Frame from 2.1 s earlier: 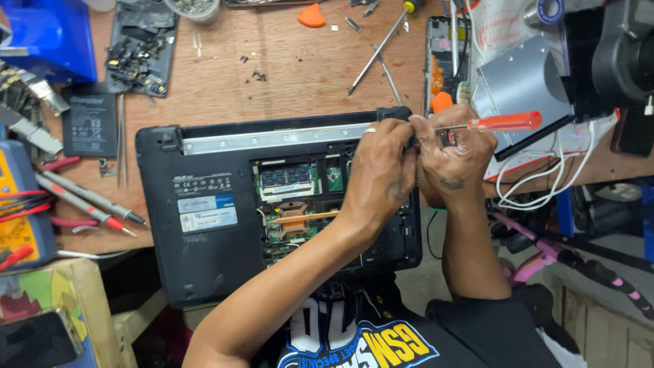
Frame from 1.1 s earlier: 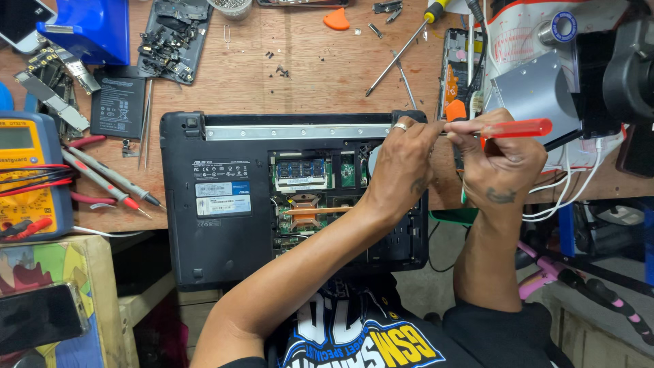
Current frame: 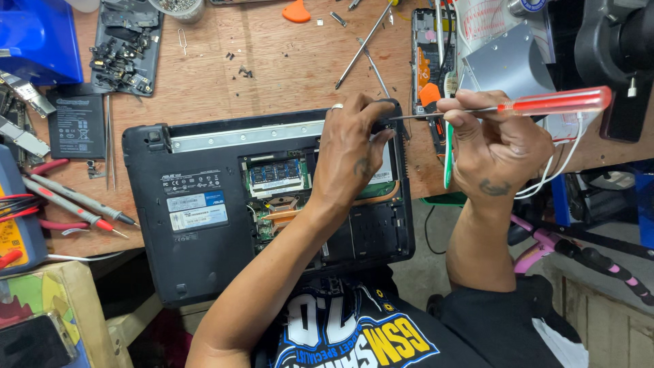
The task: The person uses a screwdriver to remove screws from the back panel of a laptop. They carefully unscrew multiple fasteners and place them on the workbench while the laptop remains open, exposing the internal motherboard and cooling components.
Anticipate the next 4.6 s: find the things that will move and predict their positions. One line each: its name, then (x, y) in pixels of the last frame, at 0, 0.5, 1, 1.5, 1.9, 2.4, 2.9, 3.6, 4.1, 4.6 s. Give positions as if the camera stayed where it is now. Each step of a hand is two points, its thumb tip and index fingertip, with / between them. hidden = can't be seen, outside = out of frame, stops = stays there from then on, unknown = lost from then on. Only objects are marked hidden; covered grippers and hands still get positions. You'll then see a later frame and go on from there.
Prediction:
red-handled screwdriver: (501, 108) (396, 33) (254, 12) (253, 8) (271, 13) (367, 29) (490, 64) (455, 84) (446, 96) (444, 88)
small black screw: (230, 55) (230, 55) (230, 55) (227, 57) (233, 59) (286, 70) hidden hidden hidden hidden
left hand: (385, 134)/(387, 113) (266, 88)/(265, 81) (215, 84)/(209, 70) (221, 79)/(212, 68) (232, 75)/(219, 59) (289, 74)/(284, 72) (391, 107)/(395, 103) (375, 128)/(398, 113) (376, 104)/(390, 95) (399, 116)/(406, 111)
right hand: (449, 109)/(460, 101) (351, 31)/(352, 25) (231, 18)/(231, 13) (235, 18)/(238, 11) (242, 20)/(246, 11) (326, 41)/(331, 26) (443, 79)/(457, 77) (428, 93)/(441, 91) (406, 104)/(437, 97) (413, 104)/(426, 99)

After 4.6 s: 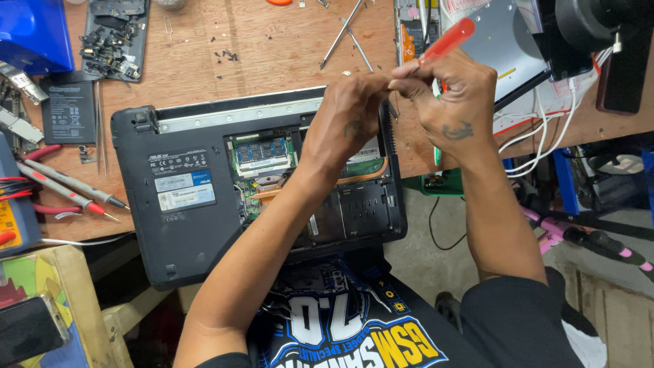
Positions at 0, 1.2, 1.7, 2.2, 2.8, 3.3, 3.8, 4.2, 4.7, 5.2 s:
red-handled screwdriver: (423, 61) (423, 63) (416, 70) (433, 62) (425, 56) (449, 52) (398, 98) (364, 89) (386, 90) (431, 103)
left hand: (382, 95)/(388, 89) (382, 99)/(395, 85) (383, 106)/(394, 90) (385, 104)/(392, 94) (393, 99)/(389, 91) (137, 178)/(123, 156) (142, 223)/(135, 216) (155, 220)/(138, 214) (151, 206)/(134, 195) (229, 147)/(211, 119)
right hand: (394, 80)/(405, 74) (405, 73)/(404, 69) (430, 76)/(447, 39) (452, 46)/(467, 18) (428, 58)/(436, 53) (477, 61)/(465, 52) (424, 98)/(424, 85) (361, 88)/(407, 55) (397, 78)/(415, 68) (458, 92)/(468, 86)

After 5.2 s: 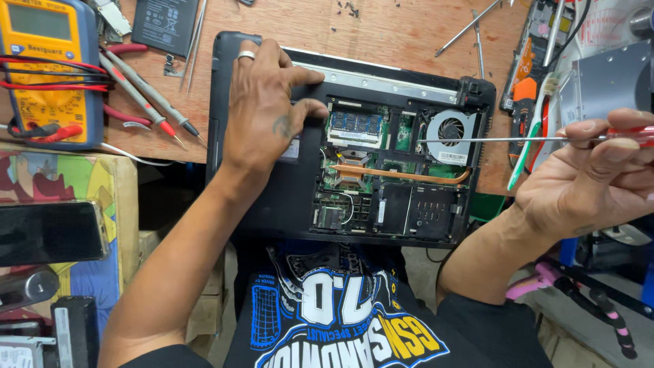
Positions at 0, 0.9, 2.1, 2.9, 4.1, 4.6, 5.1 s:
red-handled screwdriver: (572, 139) (530, 139) (459, 212) (433, 216) (434, 218) (460, 221) (443, 221)
left hand: (325, 114)/(316, 78) (393, 138)/(392, 132) (351, 103)/(358, 95) (351, 104)/(358, 95) (344, 103)/(355, 95) stops
right hand: (620, 140)/(624, 136) (537, 146)/(604, 114) (433, 207)/(456, 193) (405, 214)/(428, 194) (392, 200)/(401, 191) (415, 196)/(417, 188) (397, 202)/(403, 189)

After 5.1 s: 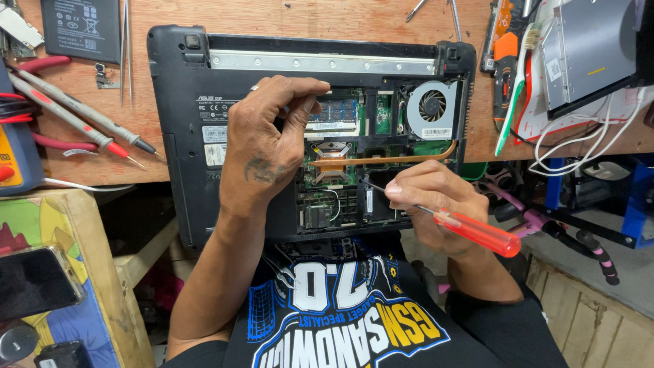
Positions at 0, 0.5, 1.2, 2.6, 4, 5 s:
right hand: (387, 199)/(392, 187) (379, 202)/(388, 194) (399, 201)/(408, 186) (392, 195)/(394, 185) (392, 204)/(396, 186) (398, 200)/(404, 185)

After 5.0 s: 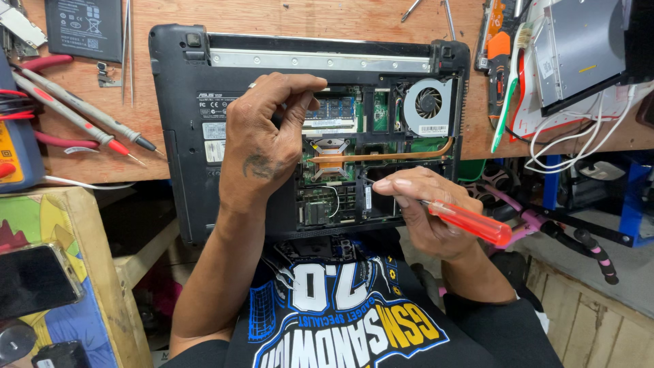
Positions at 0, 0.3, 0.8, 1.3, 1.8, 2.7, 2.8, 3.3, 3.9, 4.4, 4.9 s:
red-handled screwdriver: (430, 206) (420, 222) (423, 219) (445, 208) (413, 216) (402, 228) (406, 223) (508, 212) (516, 181) (560, 144) (570, 148)
left hand: (311, 94)/(322, 85) (310, 94)/(323, 85) (310, 95)/(320, 85) (308, 95)/(320, 86) (308, 95)/(320, 86) (307, 94)/(320, 85) (309, 94)/(319, 85) (312, 96)/(322, 86) (311, 96)/(320, 85) (309, 93)/(317, 78) (342, 121)/(349, 103)
right hand: (393, 194)/(399, 178) (375, 205)/(386, 194) (379, 198)/(383, 189) (401, 197)/(405, 176) (379, 203)/(389, 191) (356, 207)/(374, 191) (356, 204)/(377, 191) (424, 188)/(442, 181) (440, 161)/(462, 146) (484, 130)/(514, 121) (497, 133)/(520, 124)

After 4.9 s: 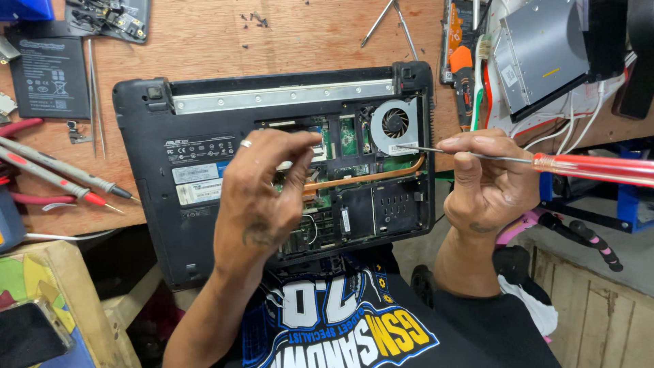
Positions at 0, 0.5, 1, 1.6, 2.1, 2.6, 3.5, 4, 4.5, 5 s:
red-handled screwdriver: (531, 162) (574, 179) (541, 242) (535, 281) (482, 299) (417, 294) outside outside outside outside
left hand: (309, 156)/(313, 139) (347, 168)/(352, 157) (338, 190)/(343, 178) (295, 213)/(295, 202) (267, 220)/(263, 211) (228, 228)/(224, 224) (252, 211)/(252, 201) stops
right hand: (462, 151)/(483, 140) (501, 171)/(527, 160) (467, 230)/(490, 213) (462, 268)/(486, 251) (411, 282)/(426, 268) (356, 274)/(362, 268) outside (281, 4)/outside outside outside

